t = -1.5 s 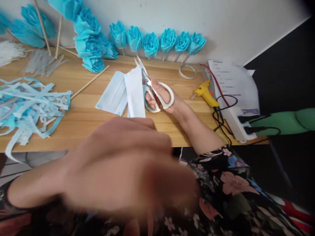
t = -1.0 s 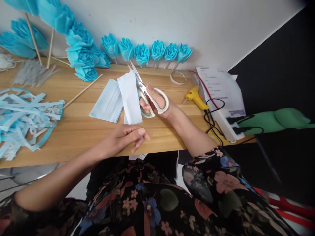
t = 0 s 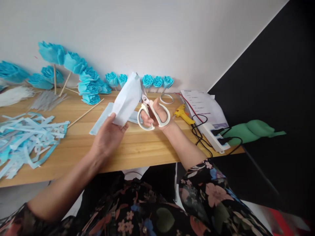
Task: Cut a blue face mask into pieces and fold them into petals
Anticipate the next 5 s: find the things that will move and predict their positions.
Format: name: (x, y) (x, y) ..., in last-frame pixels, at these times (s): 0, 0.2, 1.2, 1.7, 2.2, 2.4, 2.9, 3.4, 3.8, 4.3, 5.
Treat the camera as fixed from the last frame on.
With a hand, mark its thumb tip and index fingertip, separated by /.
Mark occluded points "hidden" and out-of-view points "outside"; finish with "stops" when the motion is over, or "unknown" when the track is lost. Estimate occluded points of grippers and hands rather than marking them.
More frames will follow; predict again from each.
white-handled scissors: (150, 107) (145, 109) (138, 116) (138, 112) (137, 115) stops
pale pleated face mask: (127, 100) (114, 98) (105, 85) (103, 97) (98, 102) (98, 101) (92, 96) (99, 100) (97, 100) (96, 101) (90, 100)
left hand: (117, 113)/(118, 111) (100, 104)/(96, 103) (105, 86)/(114, 87) (109, 96)/(104, 93) (116, 101)/(114, 105) (116, 100)/(113, 104) (110, 94)/(107, 99) (117, 101)/(115, 105) (114, 101)/(114, 105) (114, 102)/(114, 106) (112, 99)/(111, 105)
right hand: (155, 96)/(145, 117) (147, 96)/(133, 105) (135, 111)/(125, 113) (135, 106)/(131, 109) (130, 113)/(127, 104) (131, 113)/(126, 105) (128, 118)/(125, 106) (128, 116)/(127, 105) (127, 117)/(127, 105) (127, 121)/(129, 104) (127, 123)/(129, 103)

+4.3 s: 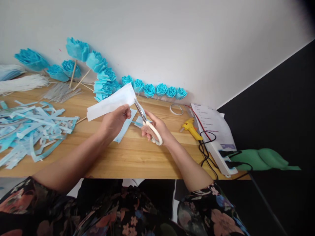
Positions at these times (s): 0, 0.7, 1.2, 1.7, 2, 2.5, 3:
left hand: (128, 106)/(127, 110) (127, 103)/(125, 109) (132, 105)/(129, 117) (134, 106)/(131, 113) (129, 104)/(126, 109) (135, 108)/(132, 117) (136, 110)/(132, 123)

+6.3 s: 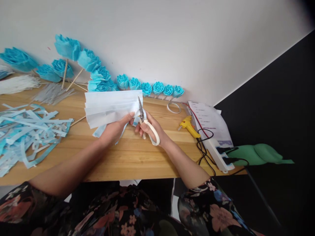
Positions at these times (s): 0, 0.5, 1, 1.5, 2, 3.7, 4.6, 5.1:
pale pleated face mask: (113, 107) (114, 107) (114, 108) (112, 108) (112, 108) (120, 107) (120, 108) (119, 105)
left hand: (134, 112)/(130, 124) (133, 111)/(130, 124) (134, 111)/(130, 124) (134, 111)/(130, 124) (133, 111)/(130, 124) (131, 108)/(137, 115) (131, 109)/(136, 116) (129, 105)/(131, 107)
right hand: (139, 125)/(136, 110) (139, 124)/(136, 111) (140, 123)/(137, 112) (140, 123)/(137, 111) (139, 121)/(137, 111) (142, 119)/(140, 108) (140, 119)/(140, 107) (140, 121)/(139, 108)

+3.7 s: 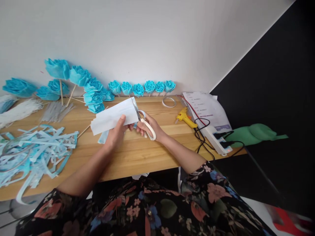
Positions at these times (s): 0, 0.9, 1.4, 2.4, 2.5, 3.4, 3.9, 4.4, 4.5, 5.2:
white-handled scissors: (143, 121) (142, 121) (141, 121) (143, 119) (144, 119) (143, 120) (139, 123) (139, 126) (140, 127) (147, 117)
pale pleated face mask: (115, 115) (117, 116) (114, 113) (119, 116) (119, 116) (118, 115) (109, 113) (99, 112) (95, 111) (116, 111)
left hand: (125, 115)/(132, 119) (126, 115)/(133, 119) (123, 111)/(126, 112) (127, 116)/(127, 117) (127, 116)/(127, 117) (127, 116)/(127, 116) (120, 111)/(119, 109) (114, 109)/(111, 110) (111, 109)/(108, 108) (127, 116)/(123, 109)
right hand: (136, 123)/(135, 111) (135, 123)/(135, 110) (135, 125)/(134, 111) (137, 121)/(137, 109) (137, 122)/(137, 109) (135, 124)/(139, 107) (132, 129)/(133, 112) (132, 131)/(131, 115) (136, 134)/(130, 117) (137, 124)/(137, 108)

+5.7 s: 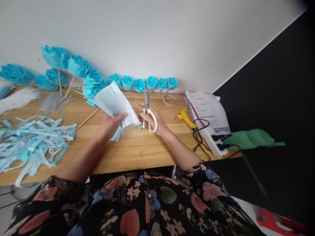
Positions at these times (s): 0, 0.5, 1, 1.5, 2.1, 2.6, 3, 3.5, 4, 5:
pale pleated face mask: (116, 106) (126, 104) (125, 102) (126, 102) (125, 102) (125, 103) (125, 104) (127, 104) (126, 105) (126, 107)
left hand: (129, 113)/(126, 107) (130, 114)/(128, 110) (120, 106)/(121, 107) (125, 111)/(126, 110) (122, 108)/(123, 110) (119, 106)/(121, 107) (116, 106)/(122, 108) (119, 107)/(125, 108) (124, 110)/(122, 104) (124, 110)/(127, 111)

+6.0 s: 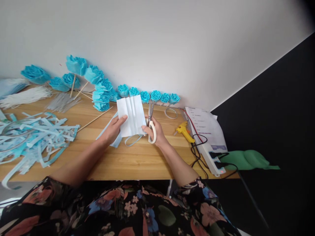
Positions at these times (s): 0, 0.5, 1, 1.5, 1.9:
left hand: (128, 116)/(132, 114) (132, 120)/(136, 117) (136, 124)/(134, 114) stops

